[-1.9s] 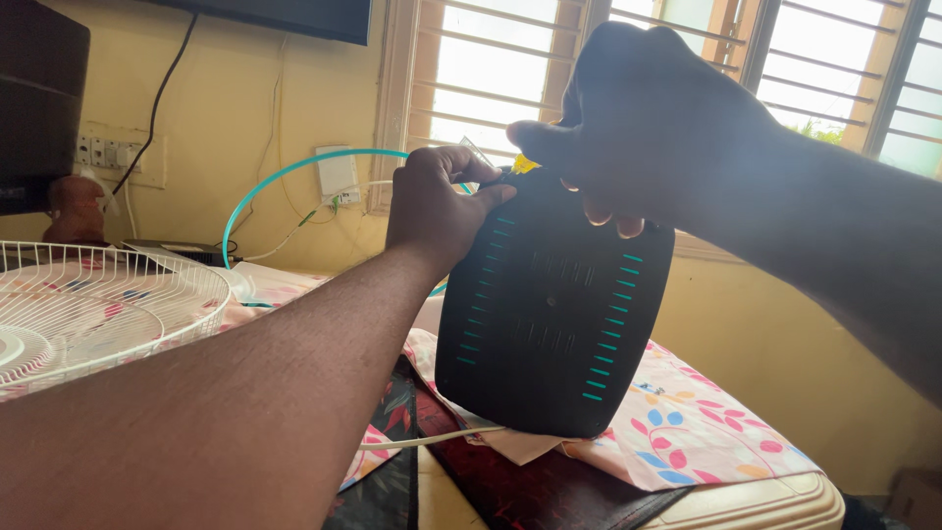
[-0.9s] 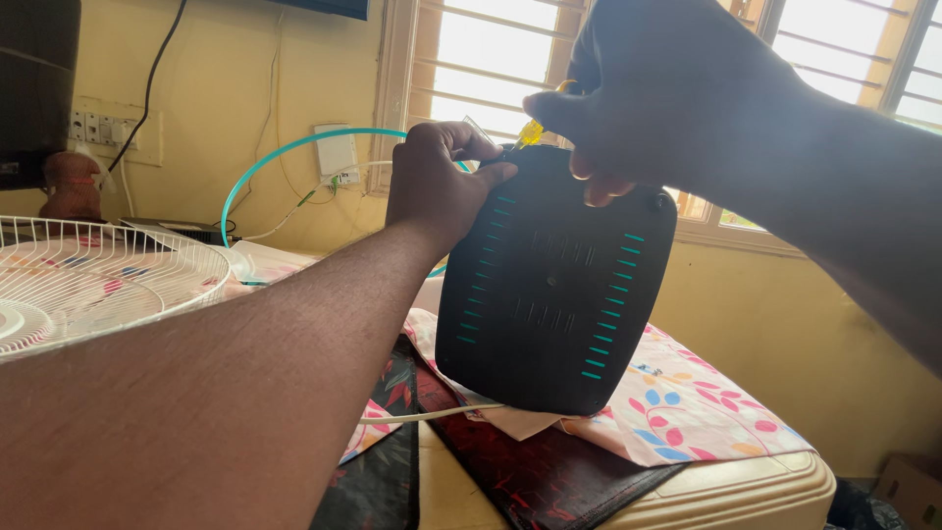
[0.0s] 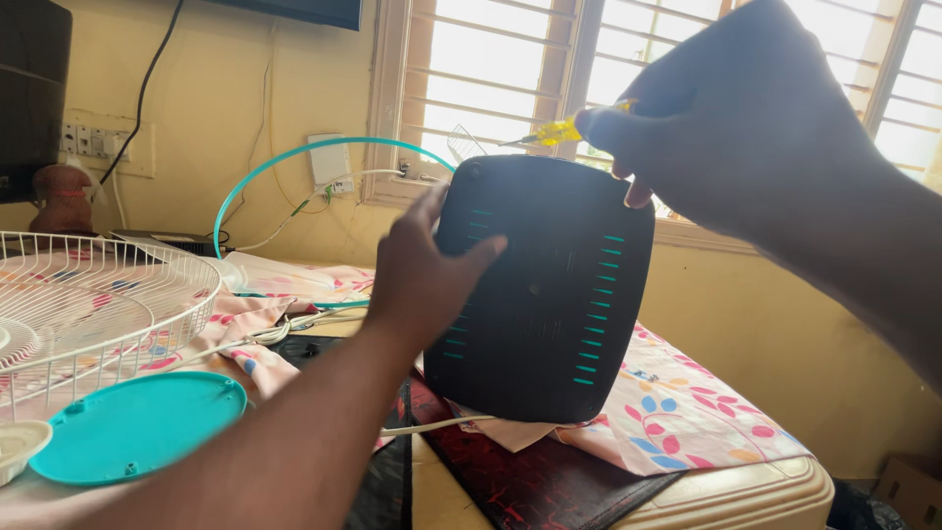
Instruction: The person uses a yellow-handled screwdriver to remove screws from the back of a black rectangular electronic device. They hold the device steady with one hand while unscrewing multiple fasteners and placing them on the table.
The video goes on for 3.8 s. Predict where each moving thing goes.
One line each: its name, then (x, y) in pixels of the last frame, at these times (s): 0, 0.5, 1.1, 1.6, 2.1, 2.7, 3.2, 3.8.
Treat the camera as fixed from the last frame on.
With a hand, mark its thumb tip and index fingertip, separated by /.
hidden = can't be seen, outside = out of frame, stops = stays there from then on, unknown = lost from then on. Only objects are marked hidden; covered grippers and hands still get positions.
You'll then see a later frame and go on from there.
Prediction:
yellow-handled screwdriver: (565, 131) (581, 145) (541, 149) (529, 143) (523, 134) (532, 134) (515, 165) hidden
left hand: (499, 244)/(448, 181) (509, 341)/(415, 265) (513, 347)/(439, 257) (514, 345)/(438, 258) (515, 346)/(432, 260) stops
right hand: (597, 122)/(626, 162) (599, 145)/(601, 139) (562, 181)/(552, 147) (539, 160)/(541, 133) (516, 146)/(534, 138) (508, 142)/(517, 126) (528, 152)/(545, 142) (510, 165)/(530, 124)

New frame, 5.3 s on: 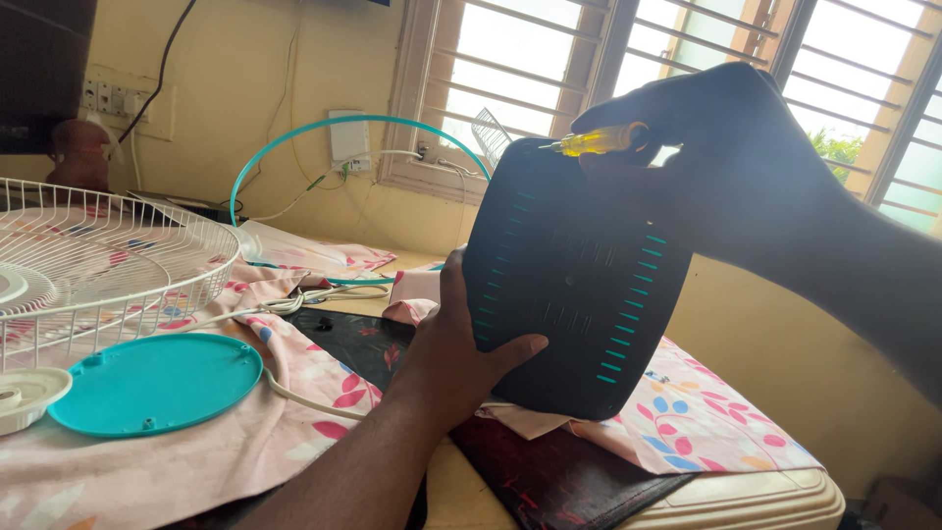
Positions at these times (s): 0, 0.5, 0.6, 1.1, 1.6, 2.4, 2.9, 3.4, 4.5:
black fan base with teal vent slots: (571, 281) (571, 281) (570, 280) (569, 280) (571, 281) (554, 295) (566, 282) stops
yellow-handled screwdriver: (596, 141) (584, 139) (580, 137) (580, 132) (559, 114) (568, 127) (572, 133) (576, 161) (582, 153)
right hand: (609, 178)/(592, 129) (592, 168)/(581, 134) (591, 168)/(583, 136) (569, 158)/(571, 149) (538, 131)/(528, 121) (558, 112)/(525, 105) (613, 103)/(574, 110) (577, 119)/(543, 134) (561, 116)/(530, 134)

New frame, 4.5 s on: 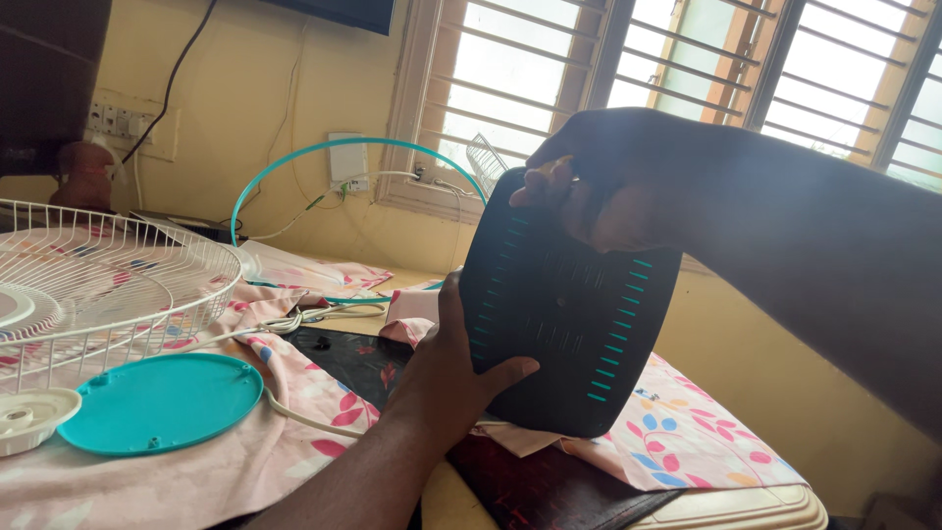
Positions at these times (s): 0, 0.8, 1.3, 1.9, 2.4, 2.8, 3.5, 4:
yellow-handled screwdriver: (571, 180) (558, 180) (575, 168) (580, 210) (607, 167) (592, 178) (557, 171) (539, 171)
right hand: (550, 145)/(521, 161) (550, 158)/(522, 174) (553, 163)/(523, 182) (574, 185)/(555, 217) (600, 188)/(601, 165) (587, 197)/(587, 174) (554, 189)/(555, 165) (538, 180)/(553, 157)

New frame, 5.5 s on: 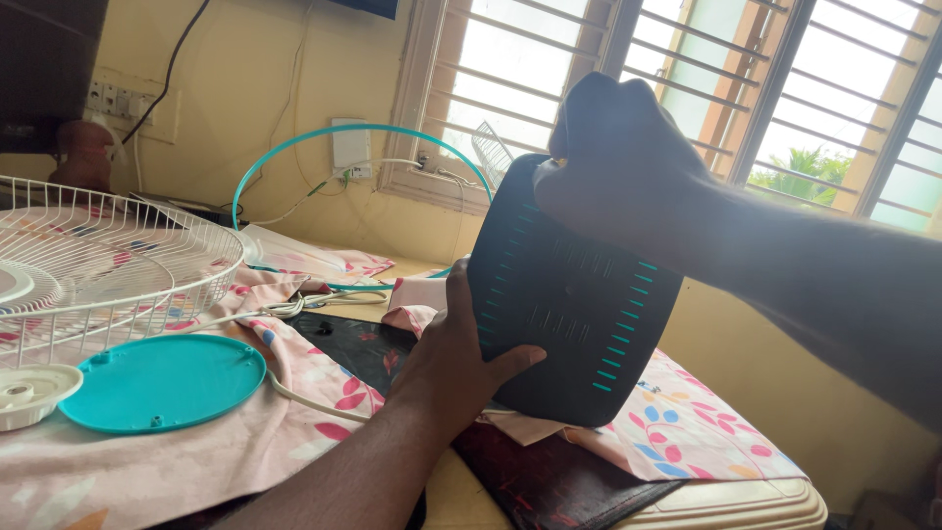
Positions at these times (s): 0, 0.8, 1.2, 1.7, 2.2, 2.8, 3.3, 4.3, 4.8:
yellow-handled screwdriver: hidden (601, 161) (624, 153) (593, 153) (592, 151) (601, 151) (603, 126) (611, 145) (608, 134)
right hand: (556, 170)/(574, 154) (619, 149)/(618, 165) (617, 170)/(633, 151) (594, 163)/(608, 162) (585, 161)/(609, 168) (565, 166)/(591, 164) (566, 120)/(590, 120) (593, 126)/(626, 122) (586, 131)/(593, 135)

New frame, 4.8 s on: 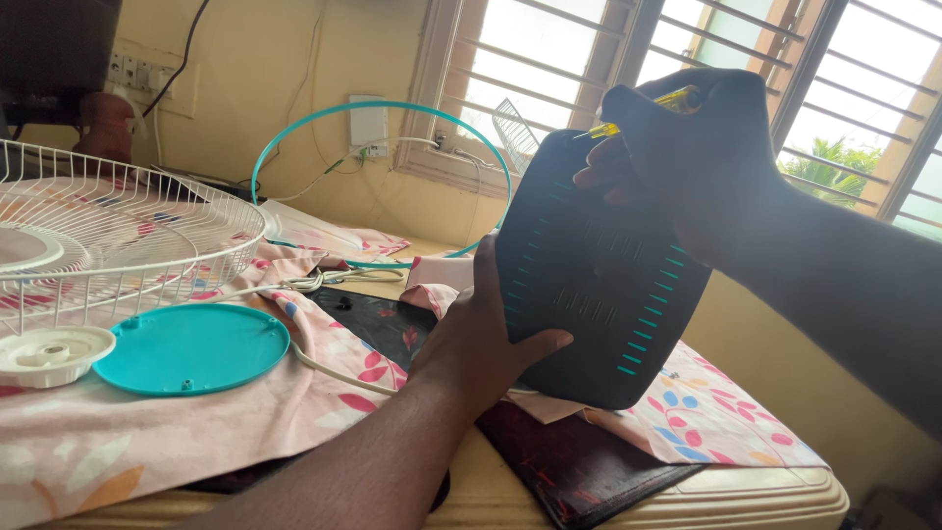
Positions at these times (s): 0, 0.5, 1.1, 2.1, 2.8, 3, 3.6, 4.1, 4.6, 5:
black fan base with teal vent slots: (598, 271) (602, 270) (593, 272) (597, 275) (597, 271) (597, 273) (599, 271) (598, 271) (597, 271) (622, 265)
yellow-handled screwdriver: (640, 115) (614, 98) (616, 124) (621, 124) (618, 133) (618, 134) (612, 125) (600, 121) (698, 120) (833, 348)
left hand: (567, 340)/(478, 234) (564, 340)/(478, 232) (564, 343)/(473, 239) (566, 344)/(475, 240) (564, 336)/(474, 239) (562, 336)/(472, 234) (566, 337)/(472, 244) (567, 337)/(474, 244) (559, 324)/(467, 247) (438, 194)/(431, 229)
right hand: (618, 110)/(624, 116) (587, 118)/(604, 149) (589, 122)/(605, 139) (596, 128)/(603, 168) (595, 139)/(608, 148) (597, 151)/(604, 139) (576, 135)/(611, 167) (575, 120)/(592, 150) (695, 90)/(686, 160) (870, 318)/(766, 365)

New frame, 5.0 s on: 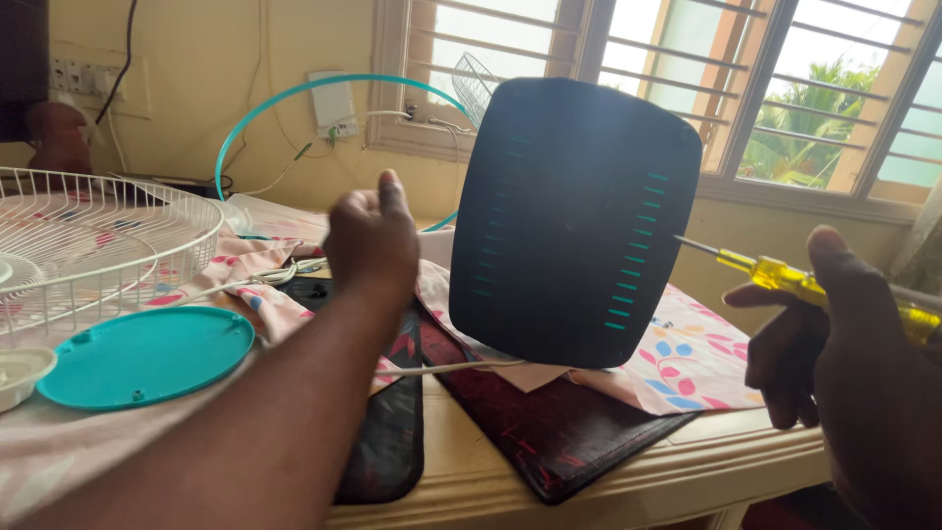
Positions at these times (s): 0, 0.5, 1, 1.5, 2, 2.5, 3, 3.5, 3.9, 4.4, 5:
yellow-handled screwdriver: (802, 283) (779, 382) (785, 443) (831, 405) (715, 297) (699, 306) stops
left hand: (389, 167)/(389, 206) (346, 274)/(329, 262) (337, 284)/(324, 263) (365, 257)/(356, 261) (459, 333)/(451, 328) (465, 327)/(458, 320) (466, 320)/(460, 310) stops
right hand: (837, 248)/(738, 308) (817, 350)/(745, 403) (825, 409)/(770, 459) (860, 382)/(791, 386) (622, 316)/(688, 284) (613, 321)/(649, 304) (621, 315)/(647, 302) (618, 318)/(646, 308) stops

